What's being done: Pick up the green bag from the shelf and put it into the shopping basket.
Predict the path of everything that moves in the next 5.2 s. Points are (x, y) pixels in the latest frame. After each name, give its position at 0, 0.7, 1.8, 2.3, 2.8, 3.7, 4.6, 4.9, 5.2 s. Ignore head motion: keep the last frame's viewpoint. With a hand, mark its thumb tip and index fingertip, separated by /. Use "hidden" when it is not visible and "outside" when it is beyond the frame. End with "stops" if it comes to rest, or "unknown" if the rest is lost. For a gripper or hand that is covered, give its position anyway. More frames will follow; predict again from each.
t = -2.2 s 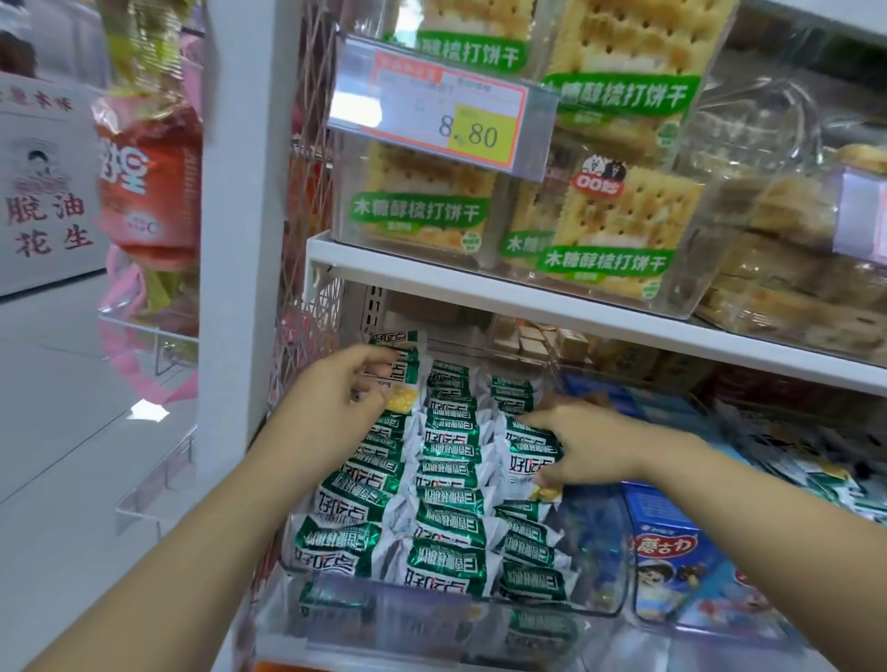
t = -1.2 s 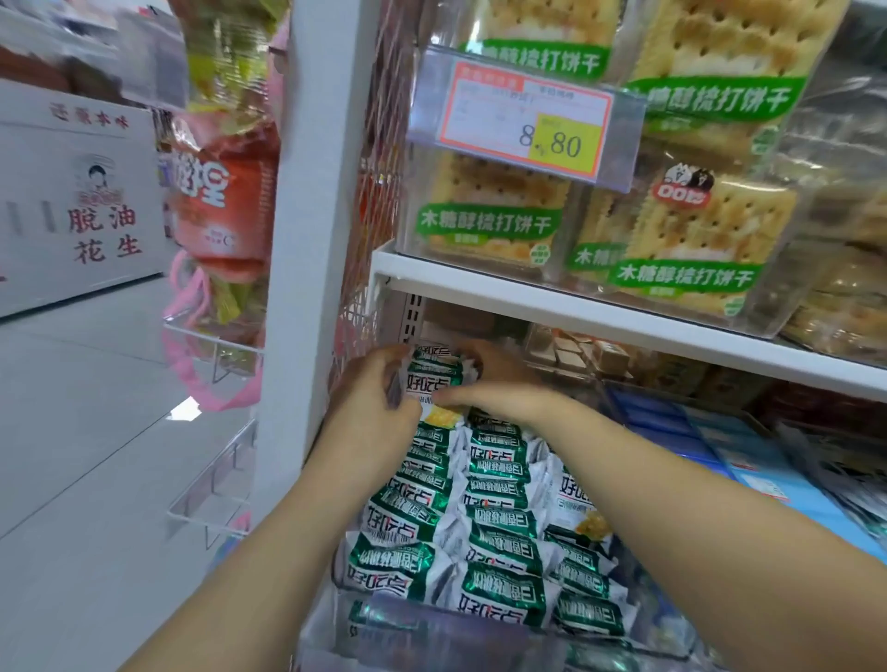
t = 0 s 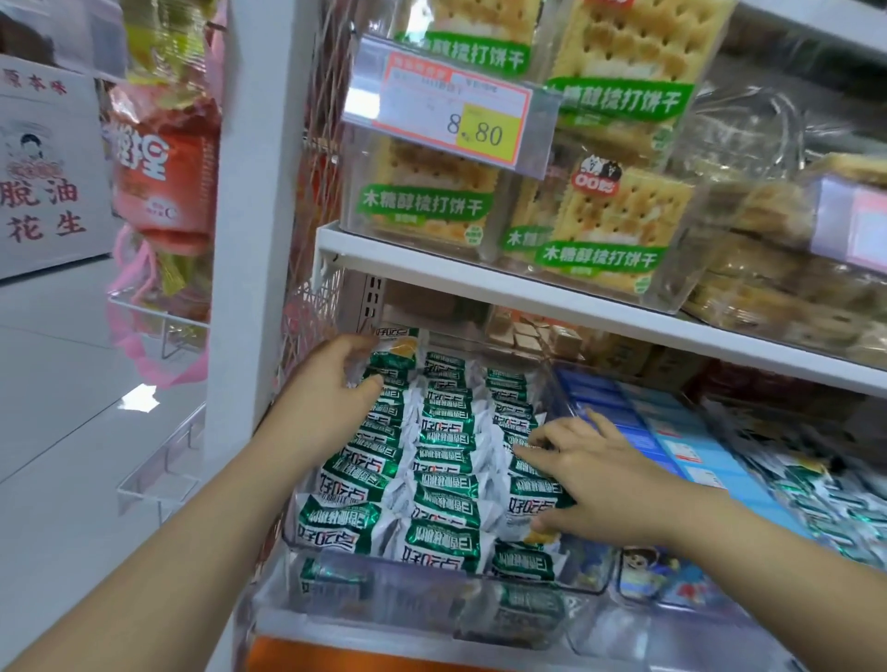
green and white biscuit packet: (531, 495) (525, 518) (551, 480) (530, 528) (525, 520) (531, 529) (561, 548) (586, 548) (598, 566)
left hand: (384, 373)/(380, 329) (379, 366)/(377, 321) (567, 491)/(581, 430) (549, 537)/(557, 495) (570, 556)/(531, 458) (421, 527)/(413, 493) (512, 472)/(513, 509) (532, 498)/(537, 520) (554, 581)/(549, 524)
right hand: (521, 516)/(504, 436) (389, 342)/(405, 349) (645, 575)/(641, 527) (670, 650)/(626, 567) (645, 631)/(622, 576) (526, 661)/(511, 575) (613, 532)/(639, 554) (642, 529)/(638, 553) (640, 547)/(633, 559)

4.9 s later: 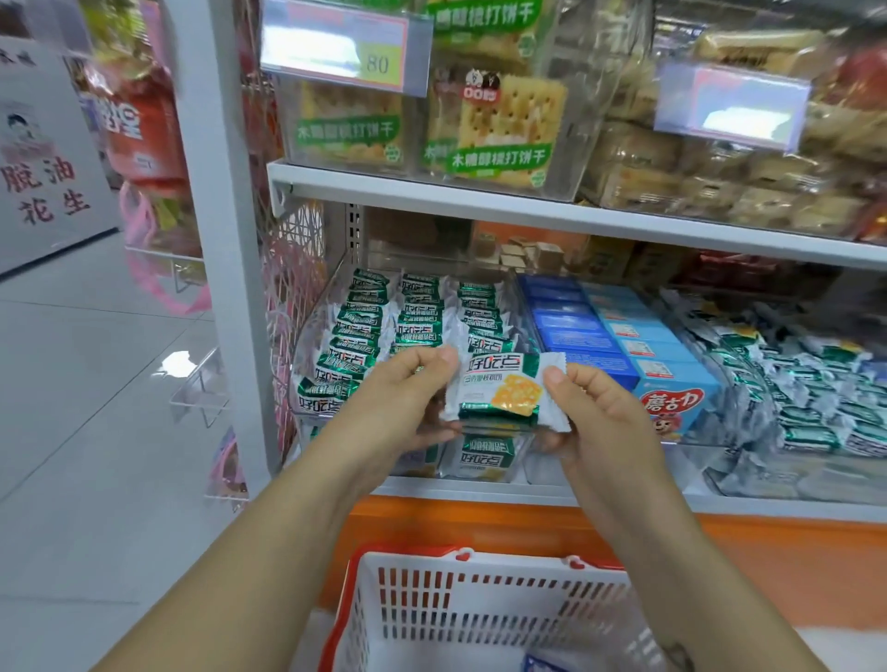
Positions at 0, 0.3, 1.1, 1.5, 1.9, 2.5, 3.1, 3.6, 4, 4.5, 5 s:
green and white biscuit packet: (502, 387) (511, 399) (507, 389) (521, 392) (501, 378) (490, 404) (483, 411) stops
green and white biscuit packet: (412, 401) (412, 401) (412, 401) (412, 401) (412, 401) (412, 401) (413, 396) (427, 348) (438, 347) (448, 346) (445, 362)
left hand: (459, 356)/(467, 373) (465, 400)/(476, 375) (480, 369)/(474, 364) (496, 403)/(487, 356) (469, 359)/(475, 358) (389, 355)/(400, 343) (398, 382)/(407, 352) (416, 350)/(414, 309) (405, 324)/(414, 319) (402, 313)/(407, 331) (414, 343)/(414, 352)
right hand: (539, 367)/(534, 383) (545, 384)/(538, 392) (537, 402)/(547, 407) (554, 404)/(565, 404) (504, 411)/(495, 368) (505, 431)/(501, 392) (486, 463)/(494, 420) (463, 351)/(467, 357) (479, 357)/(489, 372) (500, 324)/(487, 338) (487, 369)/(500, 371)

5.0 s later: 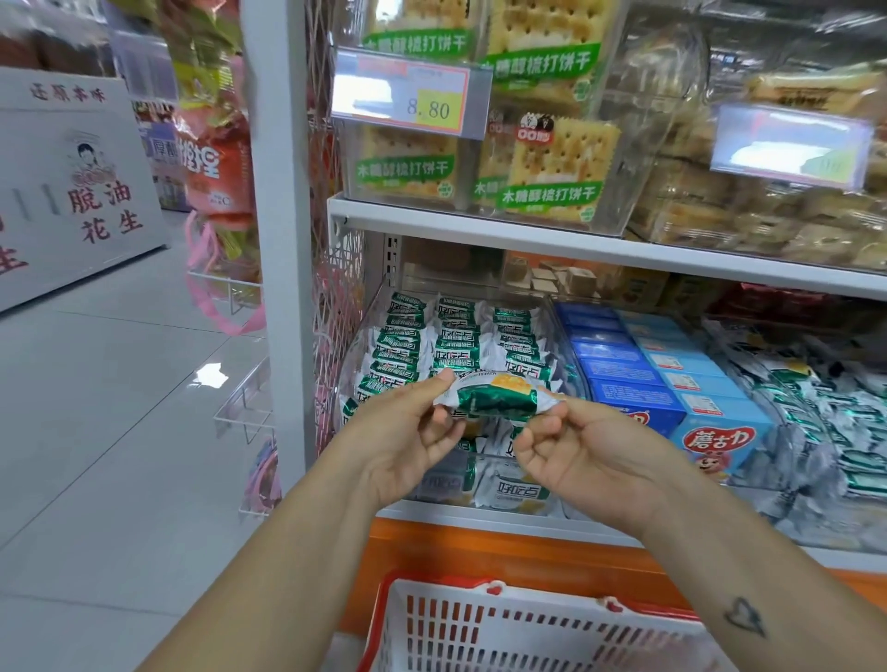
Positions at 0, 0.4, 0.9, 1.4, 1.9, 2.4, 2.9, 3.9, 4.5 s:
green and white biscuit packet: (495, 395) (491, 375) (502, 378) (508, 391) (520, 395) (495, 389) (509, 325) (506, 304) (506, 304)
green and white biscuit packet: (471, 406) (471, 406) (471, 406) (471, 406) (471, 406) (471, 406) (471, 406) (430, 393) (401, 318)
left hand: (460, 372)/(457, 381) (441, 354)/(453, 368) (478, 396)/(466, 353) (476, 391)/(462, 349) (477, 390)/(498, 350) (493, 380)/(470, 375) (421, 327)/(424, 313) (385, 348)/(393, 332) (450, 352)/(465, 335)
right hand: (532, 401)/(548, 405) (539, 356)/(540, 372) (532, 404)/(540, 401) (517, 415)/(519, 379) (524, 390)/(506, 367) (519, 394)/(522, 334) (513, 345)/(521, 316) (439, 417)/(438, 387) (448, 370)/(452, 340)

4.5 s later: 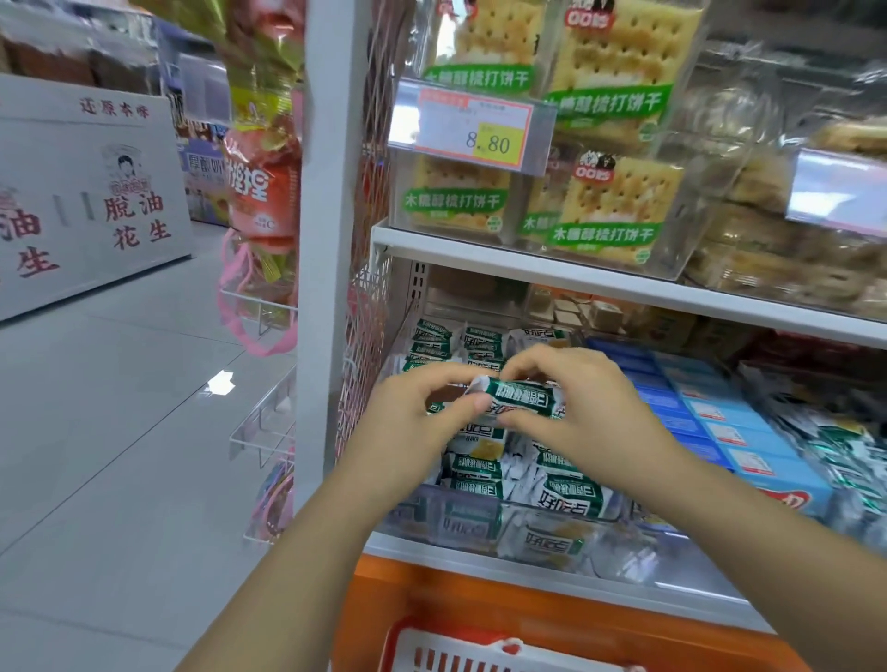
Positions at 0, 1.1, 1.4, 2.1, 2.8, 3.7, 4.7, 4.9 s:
green and white biscuit packet: (516, 399) (515, 410) (519, 418) (520, 401) (519, 395) (553, 384) (559, 346) (559, 346)
left hand: (489, 393)/(505, 375) (467, 379)/(454, 427) (482, 394)/(483, 410) (500, 400)/(496, 394) (496, 401)/(477, 376) (490, 387)/(491, 363) (418, 376)/(424, 358) (416, 376)/(423, 361)
right hand: (485, 412)/(492, 380) (544, 406)/(541, 426) (554, 403)/(548, 403) (545, 414)/(553, 407) (532, 448)/(531, 405) (547, 411)/(549, 363) (474, 419)/(470, 389) (468, 433)/(474, 400)

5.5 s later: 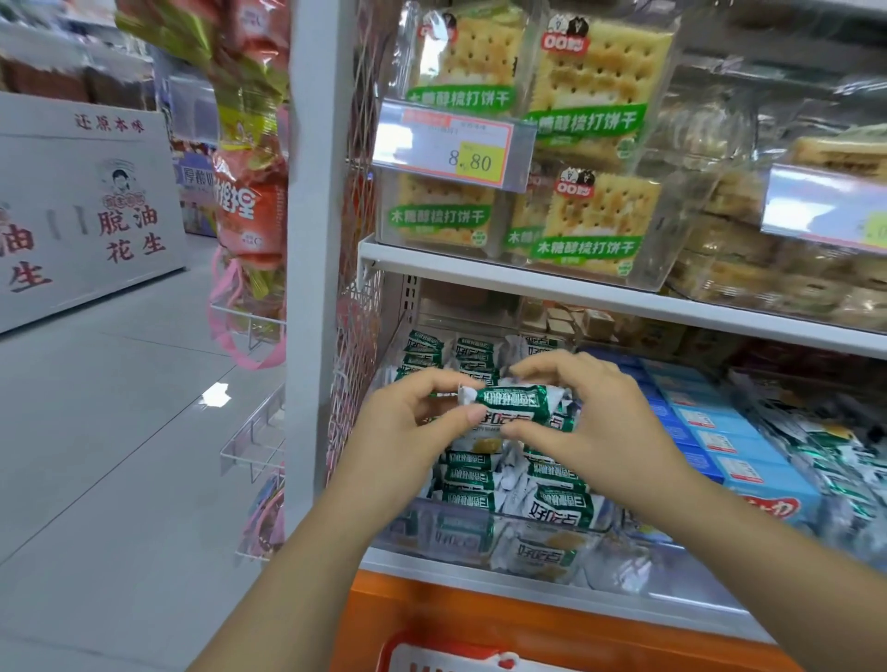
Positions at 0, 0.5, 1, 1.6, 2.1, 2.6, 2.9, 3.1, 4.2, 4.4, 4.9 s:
green and white biscuit packet: (513, 406) (506, 406) (497, 419) (507, 413) (515, 389) (516, 419) (506, 423) (513, 424) (551, 369) stops
left hand: (479, 407)/(488, 386) (475, 401)/(475, 386) (454, 382)/(458, 405) (467, 418)/(461, 392) (457, 399)/(465, 398) (485, 432)/(463, 401) (480, 405)/(476, 377) (479, 402)/(491, 404) (406, 387)/(407, 362) (399, 393)/(397, 365) (403, 398)/(403, 373)
right hand: (495, 424)/(502, 376) (539, 393)/(547, 401) (527, 406)/(534, 417) (540, 401)/(528, 392) (551, 386)/(528, 378) (520, 445)/(554, 439) (520, 443)/(536, 420) (516, 455)/(516, 417) (556, 390)/(559, 369) (551, 390)/(554, 370) (468, 429)/(483, 412)

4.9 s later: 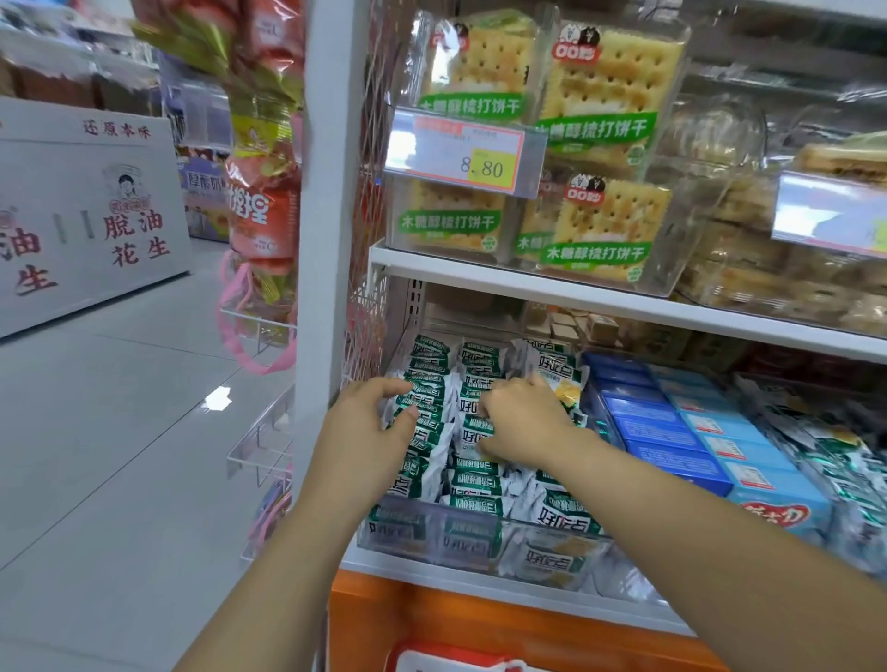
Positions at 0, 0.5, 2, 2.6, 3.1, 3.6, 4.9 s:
green and white biscuit packet: (477, 432) (523, 423) (555, 446) (548, 429) (578, 452) (560, 451) (485, 375)
left hand: (412, 402)/(412, 377) (497, 416)/(509, 388) (496, 442)/(497, 420) (514, 438)/(507, 417) (531, 420)/(541, 437) (547, 457)/(535, 451) (409, 398)/(419, 376)
right hand: (476, 433)/(490, 417) (490, 432)/(491, 400) (584, 413)/(594, 428) (565, 462)/(578, 460) (550, 462)/(558, 430) (539, 492)/(548, 421) (474, 377)/(493, 351)

